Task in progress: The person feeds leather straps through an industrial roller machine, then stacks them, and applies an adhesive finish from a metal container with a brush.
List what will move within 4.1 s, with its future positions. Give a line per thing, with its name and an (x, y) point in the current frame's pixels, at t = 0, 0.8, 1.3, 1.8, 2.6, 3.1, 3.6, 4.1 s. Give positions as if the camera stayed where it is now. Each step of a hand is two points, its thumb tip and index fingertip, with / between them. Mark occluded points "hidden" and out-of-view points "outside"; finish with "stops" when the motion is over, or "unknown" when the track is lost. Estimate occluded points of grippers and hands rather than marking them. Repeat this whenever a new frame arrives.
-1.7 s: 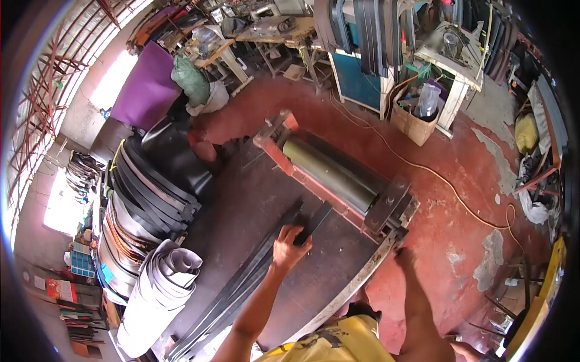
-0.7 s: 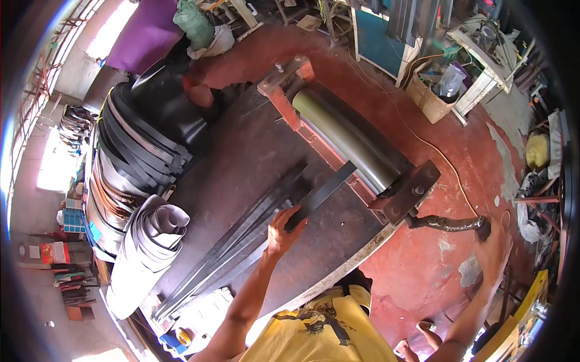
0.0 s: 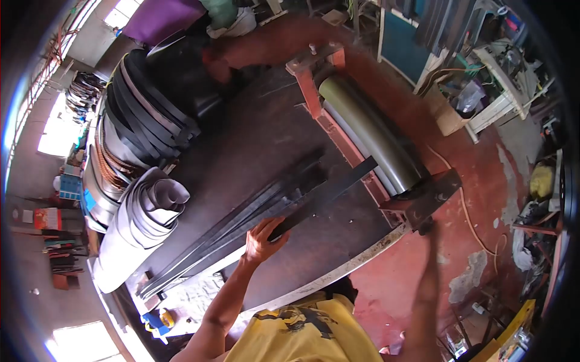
black leather strap: (297, 216) (325, 206) (322, 209) (312, 215) (322, 211) (363, 183) (368, 181) (412, 155)
metal roller crank handle: (428, 225) (404, 235) (463, 222) (406, 263) (409, 266) (419, 229) (443, 256) (399, 241)
left hand: (286, 232)/(282, 218) (295, 232)/(291, 219) (296, 232)/(292, 218) (289, 239)/(284, 224) (285, 243)/(281, 227) (293, 237)/(289, 224) (302, 212)/(296, 196) (409, 158)/(410, 150)
right hand: (427, 225)/(430, 225) (397, 243)/(399, 242) (475, 234)/(487, 223) (376, 308)/(386, 299) (380, 314)/(390, 308) (411, 236)/(414, 235) (451, 292)/(461, 284) (380, 258)/(382, 255)

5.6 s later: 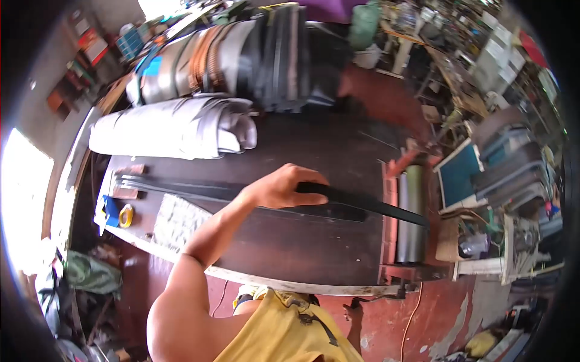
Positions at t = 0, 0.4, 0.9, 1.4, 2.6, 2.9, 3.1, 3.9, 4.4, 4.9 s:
black leather strap: (340, 196) (211, 188) (194, 192) (196, 197) hidden hidden hidden hidden hidden hidden
metal roller crank handle: (367, 300) (330, 302) hidden hidden hidden hidden hidden hidden hidden hidden
bundle of black leather straps: (227, 193) (227, 193) (227, 193) (227, 193) (212, 194) (216, 195) (215, 197) (217, 183) (208, 169) (199, 140)
left hand: (325, 201)/(327, 187) (177, 199)/(182, 186) (130, 185)/(132, 178) (178, 201)/(173, 189) (162, 189)/(163, 190) (157, 188)/(157, 191) (154, 188)/(157, 186) (138, 189)/(153, 182) (116, 173)/(121, 167) (92, 145)/(97, 138)
right hand: (342, 305)/(350, 305) (347, 275)/(346, 268) (317, 190)/(321, 184) (283, 197)/(285, 191) (219, 204)/(221, 184) (216, 205)/(221, 187) (213, 207)/(221, 190) (166, 199)/(176, 187) (129, 200)/(142, 188) (120, 204)/(133, 184)

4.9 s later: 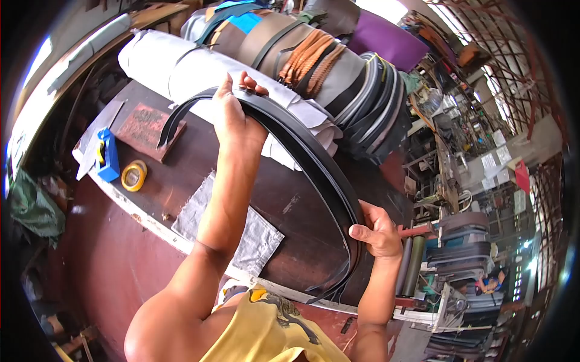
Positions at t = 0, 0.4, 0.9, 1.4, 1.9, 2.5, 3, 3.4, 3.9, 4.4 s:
bundle of black leather straps: (313, 154) (403, 160) (464, 304) outside outside outside outside outside outside outside
left hand: (224, 75)/(244, 73) (344, 6)/(370, 20) (559, 152)/(553, 159) unknown
right hand: (349, 233)/(340, 206) (361, 287)/(366, 254) (351, 356)/(359, 343) outside outside outside outside outside outside outside

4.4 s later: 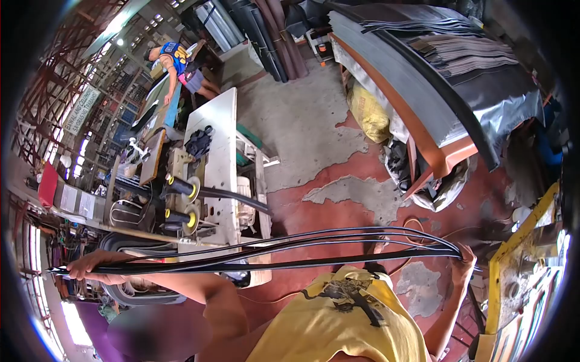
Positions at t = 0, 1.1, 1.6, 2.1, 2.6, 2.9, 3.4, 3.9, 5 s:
bundle of black leather straps: (272, 252) (349, 87) (377, 49) (384, 26) (344, 18) (362, 9) (423, 49) (422, 56) (413, 44)
left hand: (82, 278)/(70, 271) (221, 78)/(218, 74) (231, 73)/(220, 71) (237, 3)/(223, 5) outside outside outside (356, 14)/(361, 16) (379, 17)/(383, 21)
right hand: (453, 255)/(457, 243) (460, 62)/(466, 59) (424, 4)/(425, 3) (430, 8)/(434, 12) (421, 49)/(436, 56) (342, 95)/(341, 98) (374, 9)/(378, 16) (399, 19)/(399, 24) (372, 26)/(384, 28)

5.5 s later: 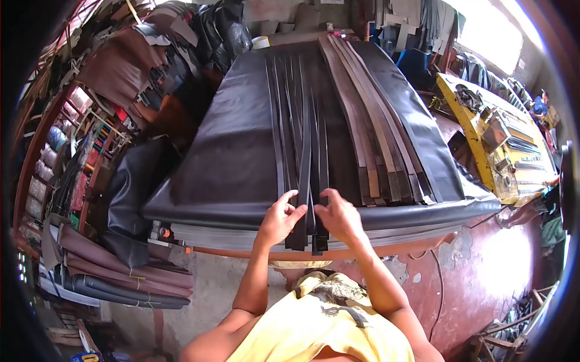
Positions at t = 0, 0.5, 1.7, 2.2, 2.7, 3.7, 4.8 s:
bundle of black leather straps: (308, 158) (315, 162) (296, 135) (285, 128) stops
left hand: (304, 205)/(298, 193) (318, 203)/(311, 186) (357, 225)/(340, 210) (322, 241)/(293, 252) (354, 246)/(324, 268) (529, 184)/(529, 177) (497, 156)/(494, 153)
right hand: (317, 208)/(326, 194) (326, 204)/(334, 186) (428, 307)/(430, 302) (448, 267)/(447, 264) (468, 247)/(467, 245) (494, 230)/(491, 230) (467, 182)/(465, 185)

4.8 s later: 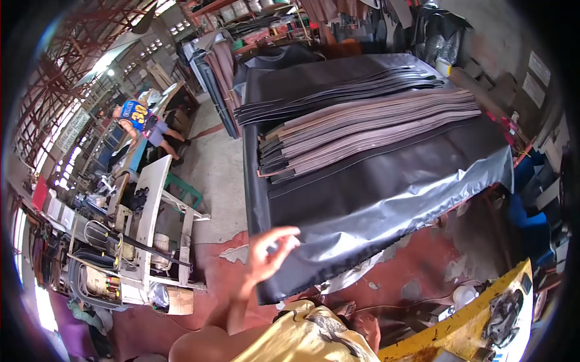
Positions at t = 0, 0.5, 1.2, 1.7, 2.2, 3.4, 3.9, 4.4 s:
black leather strap: hidden hidden (282, 107) (161, 137) (121, 179) (144, 187) (149, 292) outside
left hand: (286, 235)/(290, 225) (237, 136)/(240, 140) (229, 124)/(229, 128) (124, 153)/(124, 157) (80, 191)/(86, 191) (116, 187)/(123, 175) unknown
right hand: (358, 318)/(357, 317) (336, 324)/(337, 323) (332, 338)/(338, 337) (179, 165)/(178, 141) (136, 182)/(133, 175) (138, 191)/(140, 183) unknown

